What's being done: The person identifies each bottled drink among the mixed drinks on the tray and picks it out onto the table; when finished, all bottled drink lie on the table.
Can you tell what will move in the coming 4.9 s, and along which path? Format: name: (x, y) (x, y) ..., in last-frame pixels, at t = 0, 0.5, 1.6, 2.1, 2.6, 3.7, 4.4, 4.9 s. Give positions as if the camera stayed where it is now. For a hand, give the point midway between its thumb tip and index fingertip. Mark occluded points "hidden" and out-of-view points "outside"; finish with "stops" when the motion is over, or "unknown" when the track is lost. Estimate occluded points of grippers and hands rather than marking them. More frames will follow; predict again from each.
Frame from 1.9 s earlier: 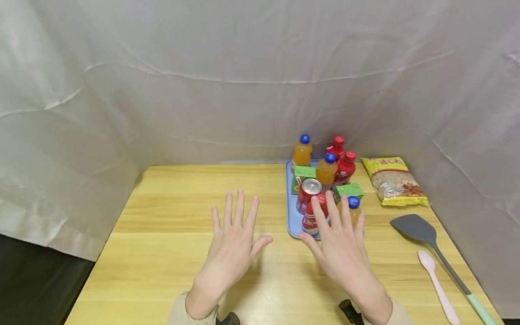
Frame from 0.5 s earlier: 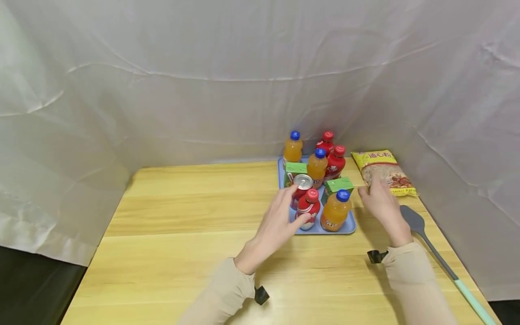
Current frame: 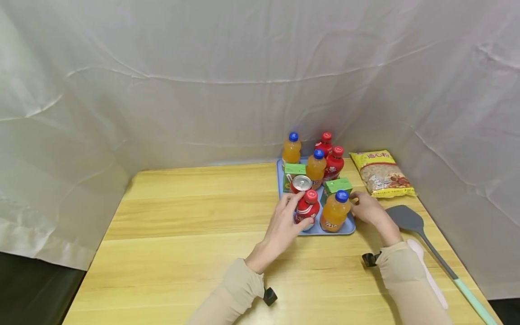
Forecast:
red and white drink bottle: (307, 209) (309, 210) (236, 173) (210, 160) (203, 159) stops
left hand: (310, 205) (312, 208) (240, 170) (212, 156) (204, 154) (202, 155) (302, 176) (339, 202)

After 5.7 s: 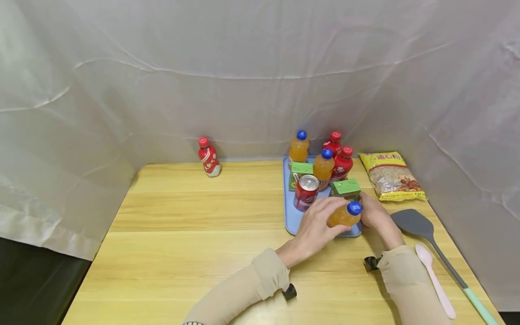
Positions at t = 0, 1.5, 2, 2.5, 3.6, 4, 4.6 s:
orange juice bottle with blue cap: (344, 216) (247, 158) (236, 155) (232, 157) stops
left hand: (351, 214) (249, 151) (236, 148) (233, 149) (272, 130) (321, 152) (328, 161)

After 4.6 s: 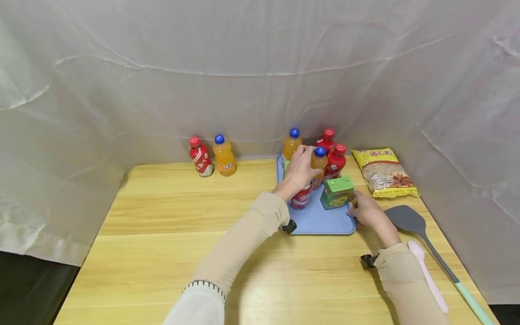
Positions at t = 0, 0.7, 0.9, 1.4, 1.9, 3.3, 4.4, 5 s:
orange juice bottle with blue cap: (318, 163) (322, 162) (324, 157) (307, 139) (261, 139) (249, 152) stops
left hand: (321, 159) (328, 158) (330, 153) (311, 129) (264, 128) (250, 142) (295, 140) (295, 142)

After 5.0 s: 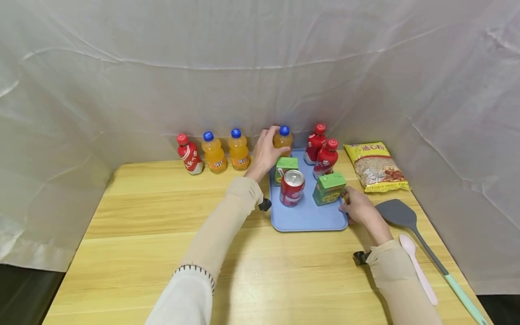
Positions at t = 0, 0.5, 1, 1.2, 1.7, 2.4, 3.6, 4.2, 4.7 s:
orange juice bottle with blue cap: (283, 142) (277, 135) (255, 140) (243, 149) (211, 160) (194, 171) stops
left hand: (286, 138) (282, 129) (262, 132) (249, 139) (216, 152) (196, 162) (304, 138) (326, 152) (328, 155)

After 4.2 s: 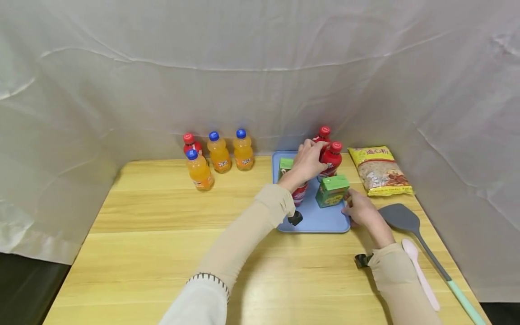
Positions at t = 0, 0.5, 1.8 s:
red and white drink bottle: (331, 160) (333, 158) (323, 128)
left hand: (330, 154) (332, 157) (329, 121)

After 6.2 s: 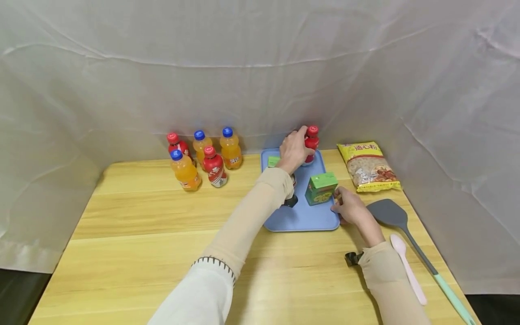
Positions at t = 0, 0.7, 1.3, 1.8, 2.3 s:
red and white drink bottle: (310, 144) (313, 126) (270, 130) (195, 164) (150, 174)
left hand: (313, 142) (318, 122) (272, 122) (197, 156) (154, 167)

